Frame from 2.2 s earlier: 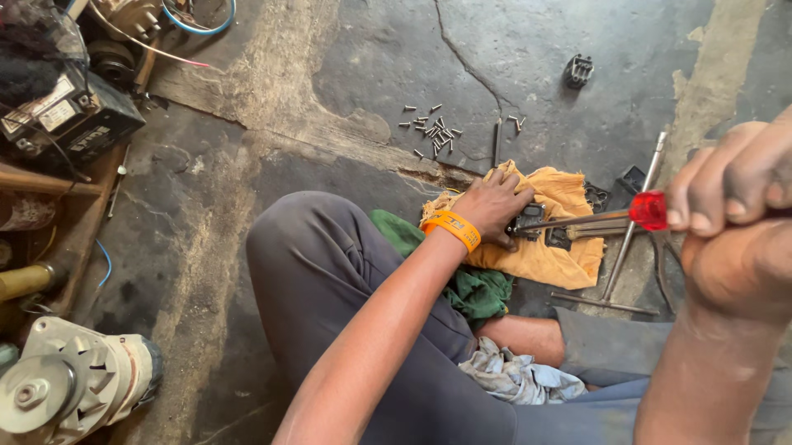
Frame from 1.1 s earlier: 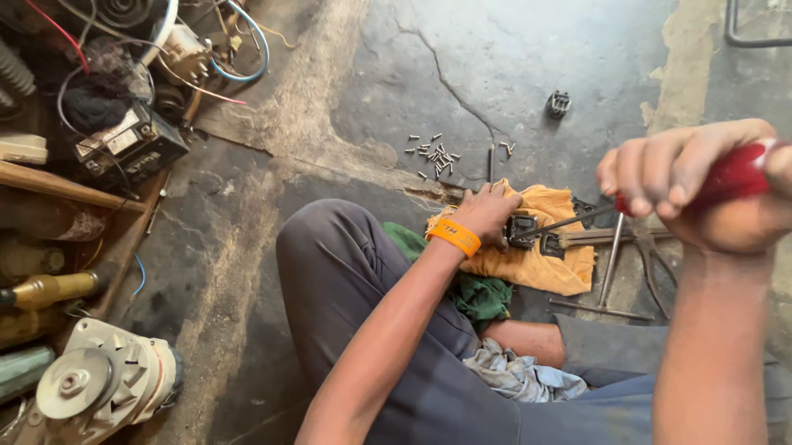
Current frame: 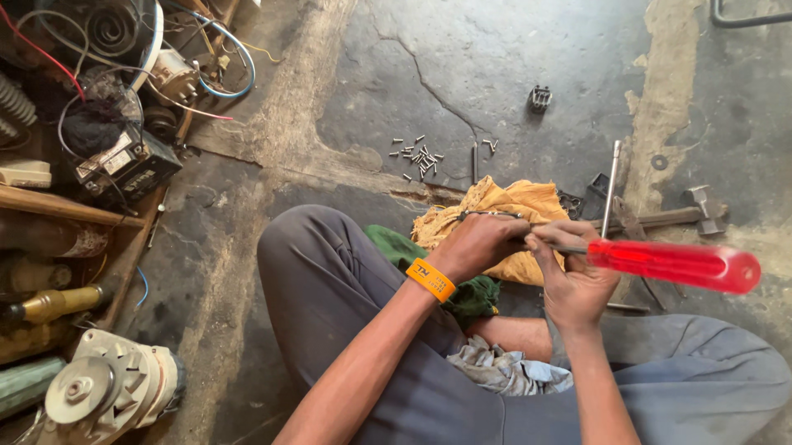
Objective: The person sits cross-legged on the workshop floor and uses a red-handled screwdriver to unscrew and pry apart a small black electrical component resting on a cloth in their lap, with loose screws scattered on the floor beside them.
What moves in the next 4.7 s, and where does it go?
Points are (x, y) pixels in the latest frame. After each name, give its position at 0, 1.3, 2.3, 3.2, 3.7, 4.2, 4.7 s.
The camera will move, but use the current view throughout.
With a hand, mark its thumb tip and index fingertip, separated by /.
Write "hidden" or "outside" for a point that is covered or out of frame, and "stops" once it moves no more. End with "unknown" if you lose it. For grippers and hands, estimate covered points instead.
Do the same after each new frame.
red-handled screwdriver: (601, 253) (652, 211) (645, 222) (611, 218) (609, 225) (582, 215) (614, 225)
left hand: (529, 245)/(521, 237) (488, 246)/(511, 217) (498, 238)/(509, 224) (487, 238)/(510, 219) (486, 237)/(510, 219) (494, 237)/(514, 216) (519, 244)/(524, 237)
right hand: (532, 239)/(544, 227) (578, 222)/(583, 210) (574, 226)/(580, 214) (557, 233)/(563, 209) (552, 228)/(556, 213) (542, 233)/(532, 210) (592, 238)/(678, 183)

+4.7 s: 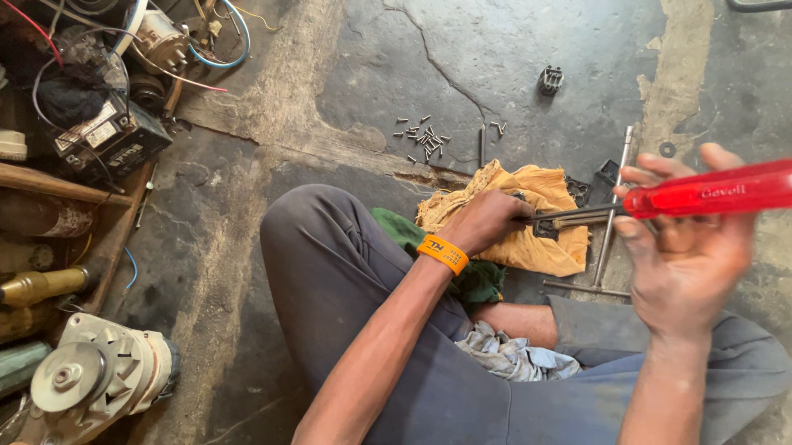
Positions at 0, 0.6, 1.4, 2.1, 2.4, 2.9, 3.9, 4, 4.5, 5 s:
red-handled screwdriver: (639, 204) (630, 196) (634, 193) (636, 193) (618, 174) (632, 187) (625, 212) (624, 211) (618, 211) (605, 201)
black electrical contactor block: (520, 205) hidden hidden hidden hidden hidden (530, 218) (529, 216) stops
left hand: (526, 226)/(530, 219) (527, 226)/(534, 215) (538, 225)/(548, 216) (541, 225)/(553, 210) (541, 218)/(535, 206) (546, 217)/(546, 212) (544, 227)/(528, 210) stops
right hand: (616, 217)/(709, 161) (646, 174)/(704, 140) outside/(770, 180) outside/(754, 156) (757, 167)/(739, 107) (675, 160)/(727, 112) (562, 218)/(574, 199) (564, 216)/(576, 199) (565, 217)/(571, 191) (552, 220)/(553, 202)

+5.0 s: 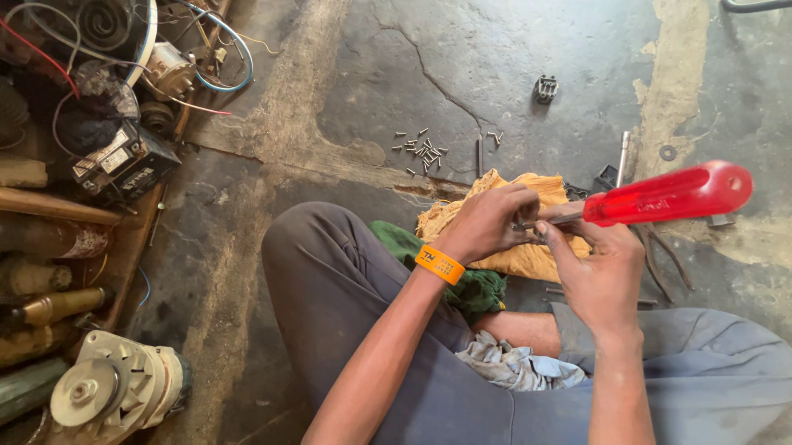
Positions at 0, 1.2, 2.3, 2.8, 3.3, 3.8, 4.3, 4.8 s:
red-handled screwdriver: (598, 210) (623, 197) (738, 268) (725, 257) (708, 246) (665, 164) (580, 120) (581, 118)
black electrical contactor block: (521, 224) (515, 218) (512, 218) (515, 211) (498, 221) (509, 224) stops
small metal screw: hidden hidden hidden hidden (473, 181) (445, 104) stops
left hand: (544, 235)/(523, 215) (506, 227)/(509, 227) (511, 209)/(496, 210) (515, 213)/(497, 205) (491, 172)/(481, 171) (522, 210)/(532, 199) (510, 198)/(517, 194) (505, 198)/(512, 194)
right hand: (546, 230)/(547, 212) (551, 225)/(559, 204) (622, 221)/(628, 208) (617, 220)/(625, 206) (610, 221)/(616, 203) (594, 177)/(626, 119) (623, 82)/(673, 25) (624, 79)/(677, 23)

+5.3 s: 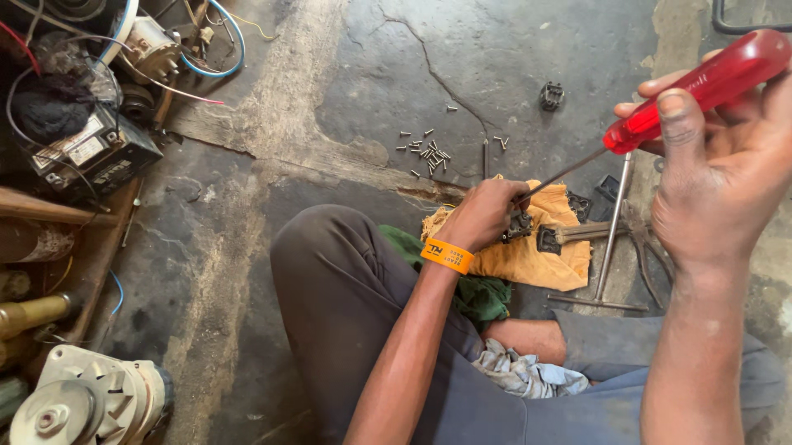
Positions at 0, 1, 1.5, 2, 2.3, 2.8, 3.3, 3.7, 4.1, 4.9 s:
red-handled screwdriver: (619, 137) (586, 137) (580, 126) (596, 198) (599, 169) (575, 162) (627, 173) (704, 221) (673, 210) (669, 211)
black electrical contactor block: (516, 224) (512, 225) (516, 236) (514, 241) (511, 229) (501, 204) (513, 219) (516, 230) (521, 232) (522, 234)
left hand: (507, 206)/(514, 203) (489, 240)/(485, 211) (487, 252)/(492, 223) (485, 256)/(490, 228) (494, 257)/(488, 218) (495, 211)/(494, 182) (485, 226)/(503, 185) (499, 244)/(504, 214) (503, 240)/(507, 217) (512, 230)/(509, 219)
right hand: (668, 99)/(712, 69) (690, 39)/(664, 109) (667, 29)/(639, 102) (681, 165)/(688, 181) (747, 135)/(736, 149) (635, 91)/(623, 126) (666, 130)/(640, 162) outside/(774, 229) outside/(739, 202) (762, 176)/(736, 194)

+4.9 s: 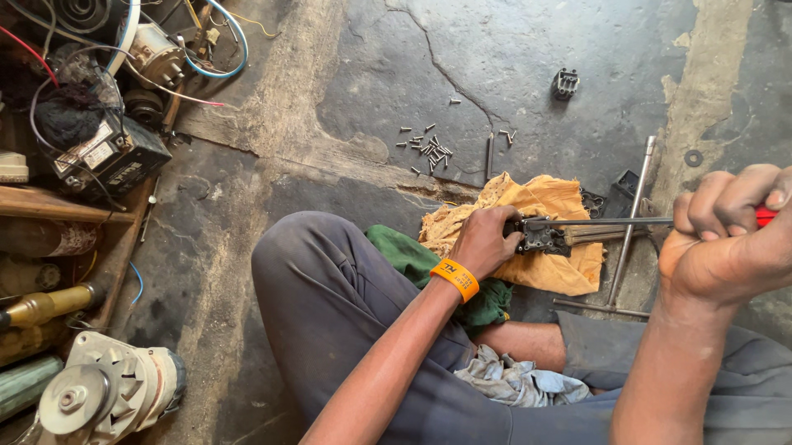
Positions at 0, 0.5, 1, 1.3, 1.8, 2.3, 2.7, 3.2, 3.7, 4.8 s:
red-handled screwdriver: (683, 220) (684, 222) (653, 182) (641, 173) (643, 178) (654, 204) (628, 138) (600, 156) (588, 163) (570, 188)
left hand: (520, 232)/(517, 220) (523, 229)/(520, 221) (525, 252)/(521, 218) (526, 249)/(517, 222) (521, 255)/(516, 239) (515, 246)/(512, 224) (530, 207)/(549, 192) (545, 206)/(539, 196) (533, 212)/(541, 196) (532, 213)/(518, 206)
right hand: outside/(764, 203) outside/(754, 230) (754, 184)/(712, 205) (715, 174)/(700, 204) (700, 192)/(714, 229) (722, 228)/(688, 215) (700, 125)/(647, 143) (543, 187)/(572, 150) (551, 187)/(557, 174) (640, 88)/(604, 183)

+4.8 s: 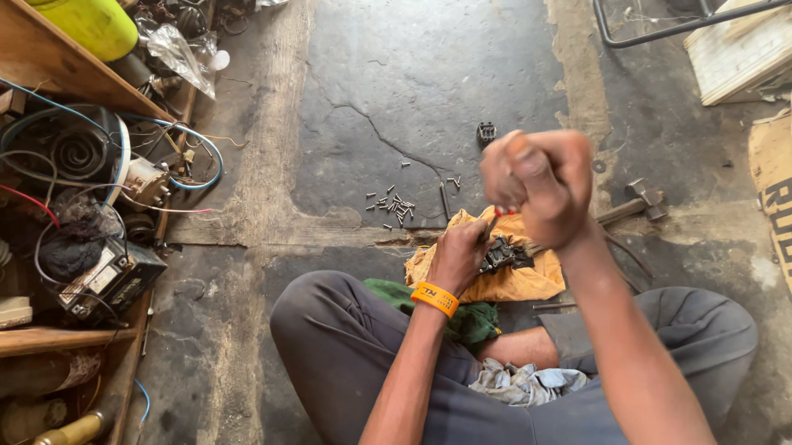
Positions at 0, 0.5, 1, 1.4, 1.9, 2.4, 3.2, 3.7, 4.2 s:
red-handled screwdriver: (504, 209) (488, 199) (481, 199) (487, 194) (480, 194) (490, 176) (529, 191) (640, 257) (626, 269)
orange cloth: (497, 277) (497, 277) (497, 277) (497, 277) (497, 277) (497, 277) (497, 277) (488, 277) (483, 264)
left hand: (493, 239)/(480, 237) (489, 241)/(484, 237) (488, 243)/(481, 240) (491, 240)/(483, 237) (491, 242)/(484, 239) (493, 243)/(481, 240) (433, 220)/(477, 239) (443, 287)/(434, 261) (421, 280)/(421, 279)
right hand: (522, 137)/(527, 200) (494, 113)/(500, 166) (498, 101)/(497, 161) (495, 122)/(485, 162) (491, 114)/(490, 169) (512, 104)/(502, 142) (556, 104)/(555, 136) (755, 217)/(697, 251) (703, 217)/(684, 239)

